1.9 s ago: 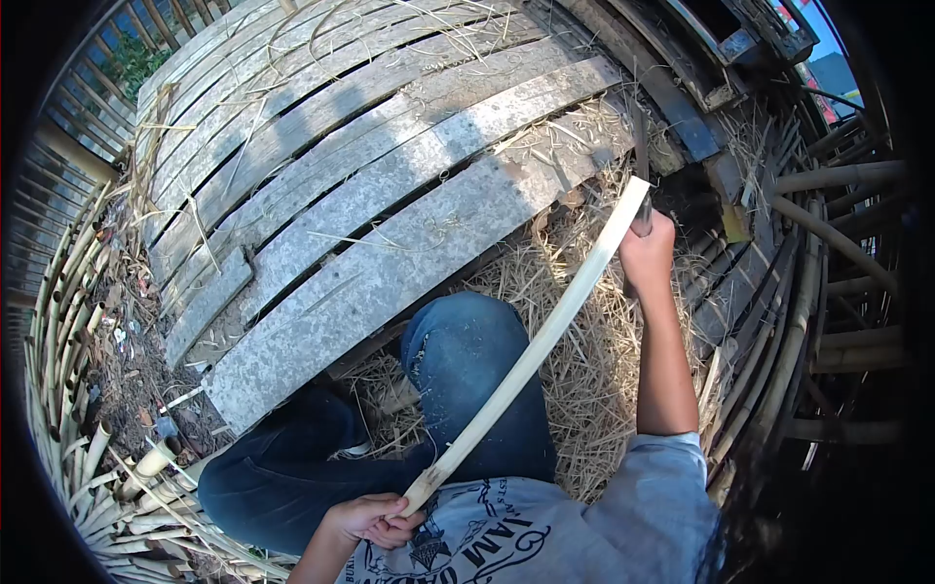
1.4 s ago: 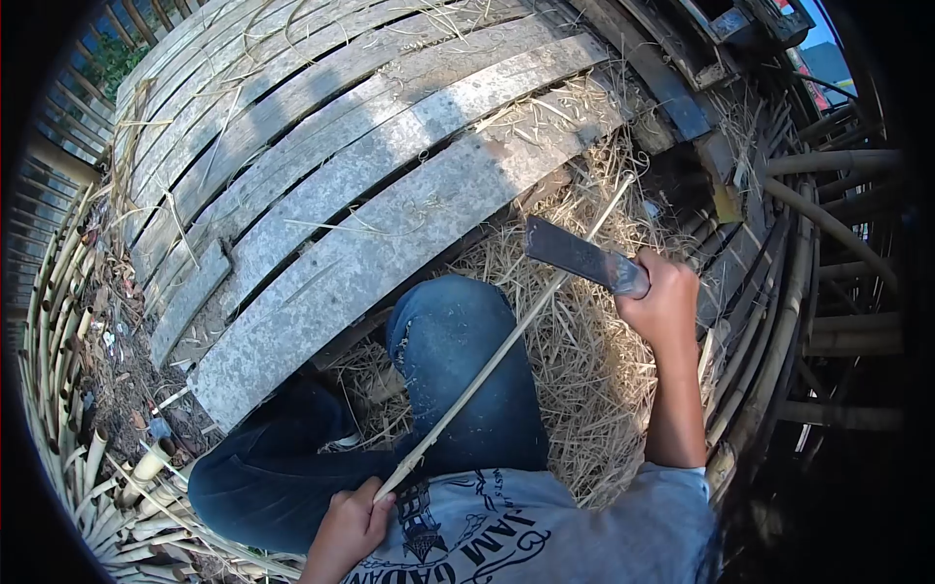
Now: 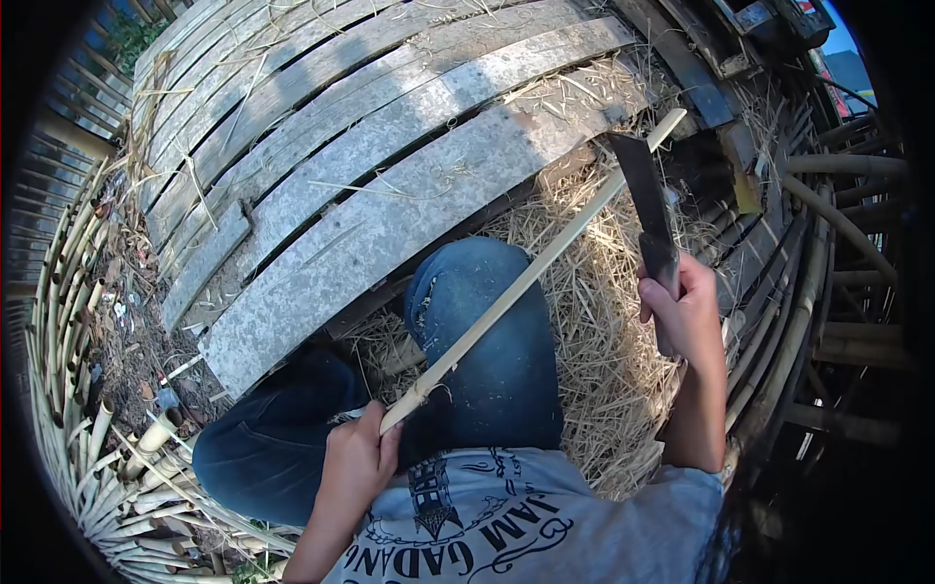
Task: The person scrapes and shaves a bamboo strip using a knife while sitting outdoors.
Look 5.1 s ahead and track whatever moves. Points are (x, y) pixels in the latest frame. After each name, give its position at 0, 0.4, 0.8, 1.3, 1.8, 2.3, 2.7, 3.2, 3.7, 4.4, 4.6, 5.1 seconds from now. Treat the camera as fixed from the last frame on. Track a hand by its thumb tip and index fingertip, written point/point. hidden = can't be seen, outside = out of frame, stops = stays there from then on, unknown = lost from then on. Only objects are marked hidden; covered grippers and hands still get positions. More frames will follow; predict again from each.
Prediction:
long pale bamboo strip: (516, 289) (516, 300) (506, 304) (527, 288) (523, 280) (513, 284) (502, 290) (492, 298) (503, 294) (493, 297) (487, 312) (500, 304)
broad-bladed knife with dark handle: (656, 238) (636, 248) (678, 228) (669, 244) (641, 249) (640, 241) (624, 259) (624, 264) (571, 305) (576, 291) (535, 320) (636, 237)
left hand: (398, 425)/(382, 429) (379, 410)/(362, 406) (381, 404)/(362, 399) (386, 403)/(371, 398) (392, 400)/(376, 398) (395, 398)/(379, 396) (395, 395)/(383, 390) (398, 393)/(383, 389) (414, 386)/(399, 378) (423, 388)/(407, 386) (425, 392)/(401, 387) (436, 385)/(407, 384)
right hand: (640, 269)/(647, 273) (631, 271)/(616, 281) (676, 241)/(652, 262) (660, 263)/(635, 278) (627, 271)/(616, 282) (627, 265)/(611, 277) (607, 286)/(602, 297) (611, 290)/(605, 300) (552, 337)/(555, 338) (561, 321)/(564, 324) (529, 366)/(540, 344) (631, 270)/(622, 263)

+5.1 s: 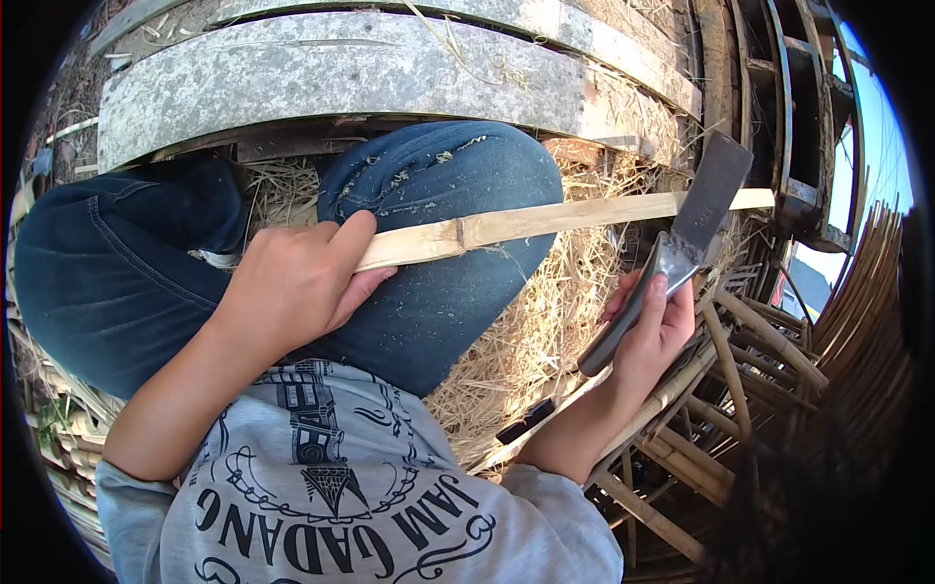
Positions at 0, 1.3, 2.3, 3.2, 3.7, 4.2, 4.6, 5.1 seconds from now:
long pale bamboo strip: (532, 220) (553, 212) (557, 213) (565, 213) (570, 213) (566, 210) (569, 211) (558, 211)
broad-bladed knife with dark handle: (679, 251) (698, 249) (677, 270) (716, 281) (702, 271) (664, 261) (685, 262) (603, 252)
right hand: (661, 274)/(646, 263) (680, 250)/(663, 254) (653, 270)/(645, 279) (692, 283)/(683, 290) (679, 277)/(670, 284) (640, 271)/(638, 266) (657, 265)/(647, 271) (575, 282)/(576, 275)

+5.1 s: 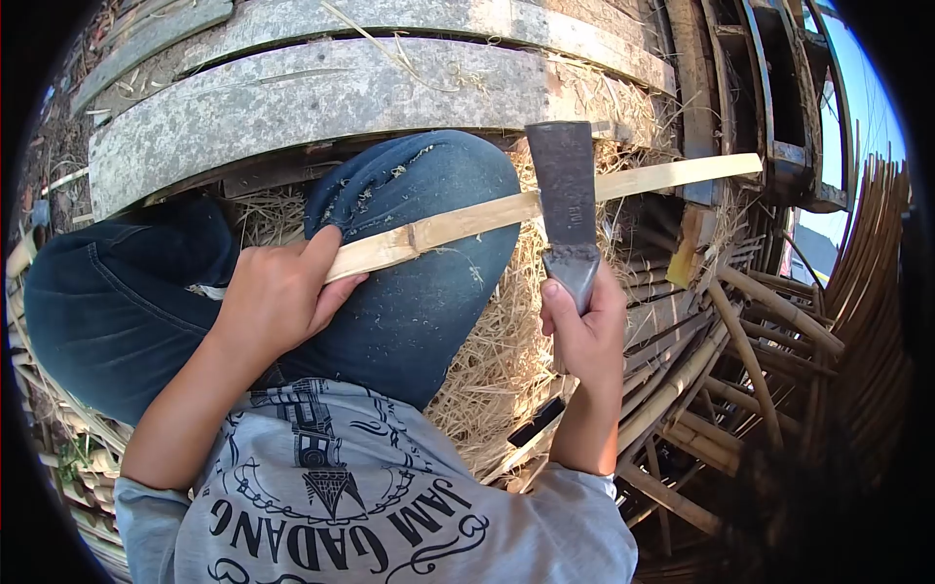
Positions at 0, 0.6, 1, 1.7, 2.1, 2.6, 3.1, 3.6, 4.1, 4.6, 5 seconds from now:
long pale bamboo strip: (517, 207) (509, 204) (508, 187) (498, 210) (508, 191) (497, 199) (503, 196) (507, 201) (501, 207) stops
broad-bladed knife with dark handle: (570, 242) (555, 238) (532, 227) (542, 226) (640, 223) (650, 233) (620, 229) (647, 229) (615, 233) (679, 236) (607, 241)
left hand: (357, 278)/(322, 260) (357, 281)/(326, 272) (377, 312)/(339, 312) (322, 287)/(298, 292) (321, 290)/(299, 301) (304, 289)/(286, 295) (303, 289)/(288, 293) (312, 290)/(292, 293) stops
right hand: (544, 277)/(546, 269) (502, 268)/(512, 253) (497, 259)/(515, 253) (524, 267)/(533, 259) (613, 240)/(607, 239) (629, 243)/(630, 237) (599, 258)/(595, 251) (611, 251)/(615, 244) (559, 273)/(600, 245) (634, 258)/(645, 240) (579, 288)/(591, 256)

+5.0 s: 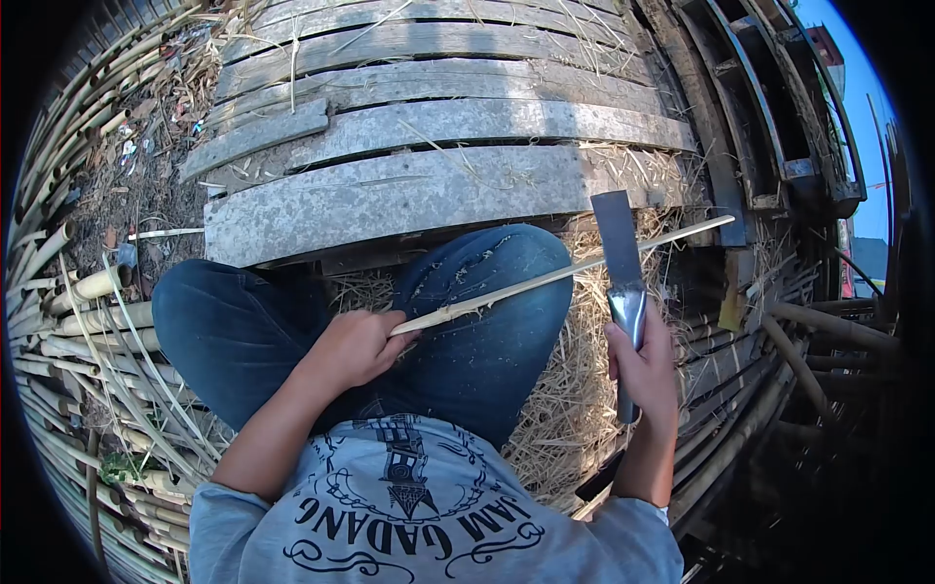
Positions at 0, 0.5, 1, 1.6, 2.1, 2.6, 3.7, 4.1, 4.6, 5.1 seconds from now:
long pale bamboo strip: (552, 276) (551, 276) (550, 275) (549, 269) (543, 257) (557, 276) (539, 280) (561, 289) (538, 300) (540, 291)
broad-bladed knife with dark handle: (627, 288) (678, 275) (681, 275) (674, 262) (612, 270) (530, 323) (625, 255) (578, 302) (669, 283) (617, 280)
left hand: (414, 334)/(397, 336) (408, 333)/(393, 332) (403, 331)/(394, 332) (409, 329)/(395, 331) (422, 338)/(406, 351) (448, 354)/(428, 350) (425, 379)/(413, 381) (441, 370)/(425, 371) (415, 387)/(403, 385) (444, 373)/(428, 374)
right hand: (610, 325)/(617, 301) (648, 295)/(658, 282) (647, 295)/(658, 284) (646, 282)/(652, 279) (587, 308)/(603, 291) (552, 344)/(568, 341) (628, 288)/(636, 292) (602, 323)/(611, 324) (654, 302)/(657, 315) (623, 296)/(633, 294)

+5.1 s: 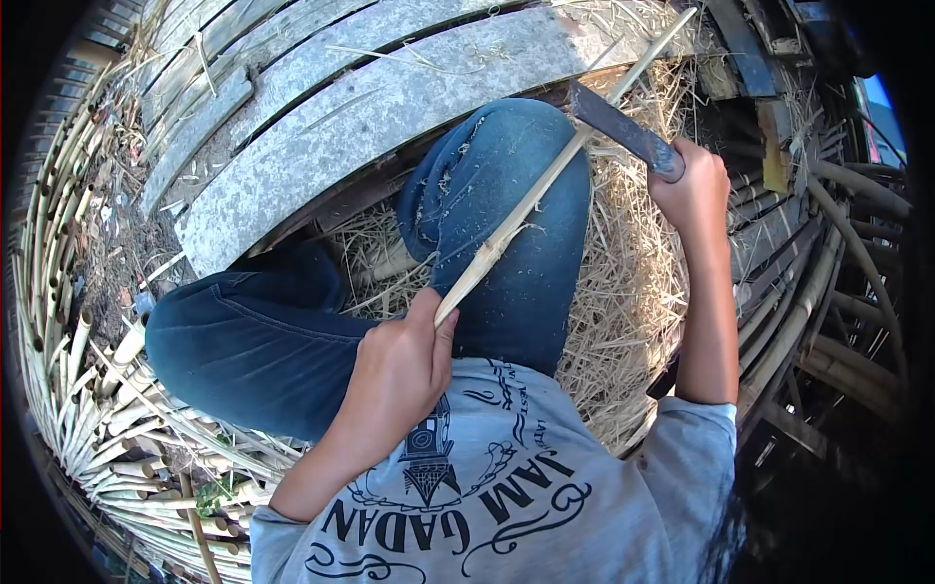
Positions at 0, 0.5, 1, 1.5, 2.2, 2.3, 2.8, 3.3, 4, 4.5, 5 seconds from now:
long pale bamboo strip: (546, 180) (537, 170) (539, 184) (549, 181) (535, 166) (535, 155) (555, 140) (524, 127) (527, 134) (508, 123) outside
broad-bladed knife with dark handle: (644, 146) (641, 142) (623, 135) (618, 169) (664, 65) (623, 103) (656, 60) (698, 86) (646, 54) (689, 23) outside
left hand: (452, 315)/(434, 321) (440, 323)/(419, 332) (440, 322)/(420, 327) (433, 315)/(418, 314) (430, 327)/(415, 325) (424, 324)/(410, 322) (413, 327)/(402, 330) (399, 324)/(390, 328) (394, 327)/(382, 330) (386, 305)/(376, 313) (224, 199)/(248, 236)
right hand: (656, 164)/(668, 161) (661, 177)/(675, 170) (641, 157)/(657, 164) (640, 161)/(652, 150) (670, 107)/(683, 101) (640, 140)/(651, 124) (677, 101)/(690, 92) (689, 110)/(703, 112) (668, 82)/(680, 67) (689, 52)/(704, 58) outside

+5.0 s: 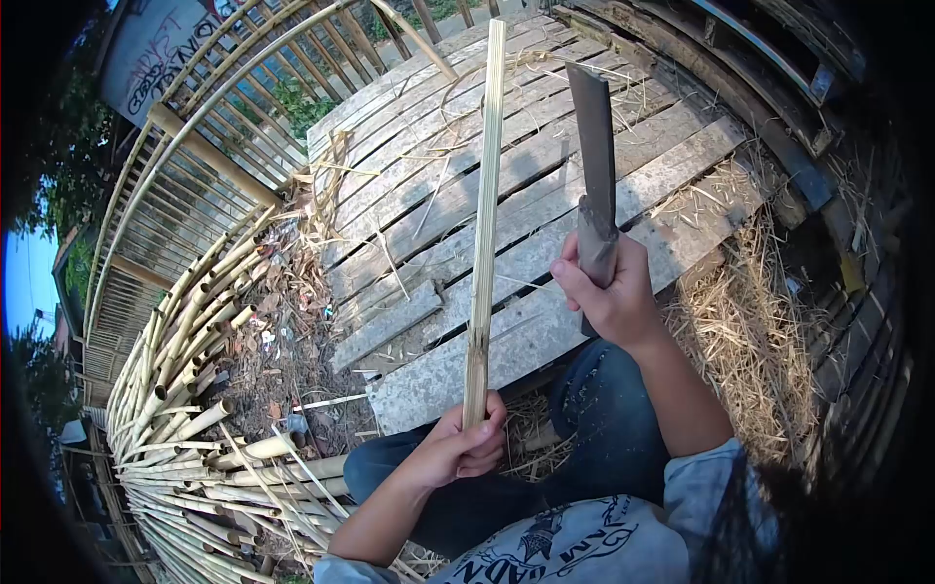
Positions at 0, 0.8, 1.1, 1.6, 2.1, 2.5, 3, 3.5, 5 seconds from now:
long pale bamboo strip: (484, 248) (535, 231) (522, 258) (533, 326) (525, 328) (510, 359) (513, 369) (507, 380) (488, 394)
broad-bladed knife with dark handle: (598, 204) (562, 252) (547, 287) (545, 309) (534, 316) (524, 352) (549, 337) (524, 373) (530, 353)
left hand: (484, 415)/(486, 430) (518, 414)/(518, 440) (499, 408)/(500, 430) (507, 420)/(516, 432) (493, 424)/(496, 433) (474, 460)/(476, 473) (476, 471)/(476, 481) (469, 481)/(471, 496) (460, 504)/(467, 516)
right hand: (552, 265)/(570, 269) (573, 279)/(589, 286) (553, 313)/(589, 297) (550, 329)/(582, 317) (536, 332)/(571, 337) (527, 369)/(565, 365) (549, 357)/(591, 350) (528, 395)/(567, 376) (533, 365)/(572, 352)

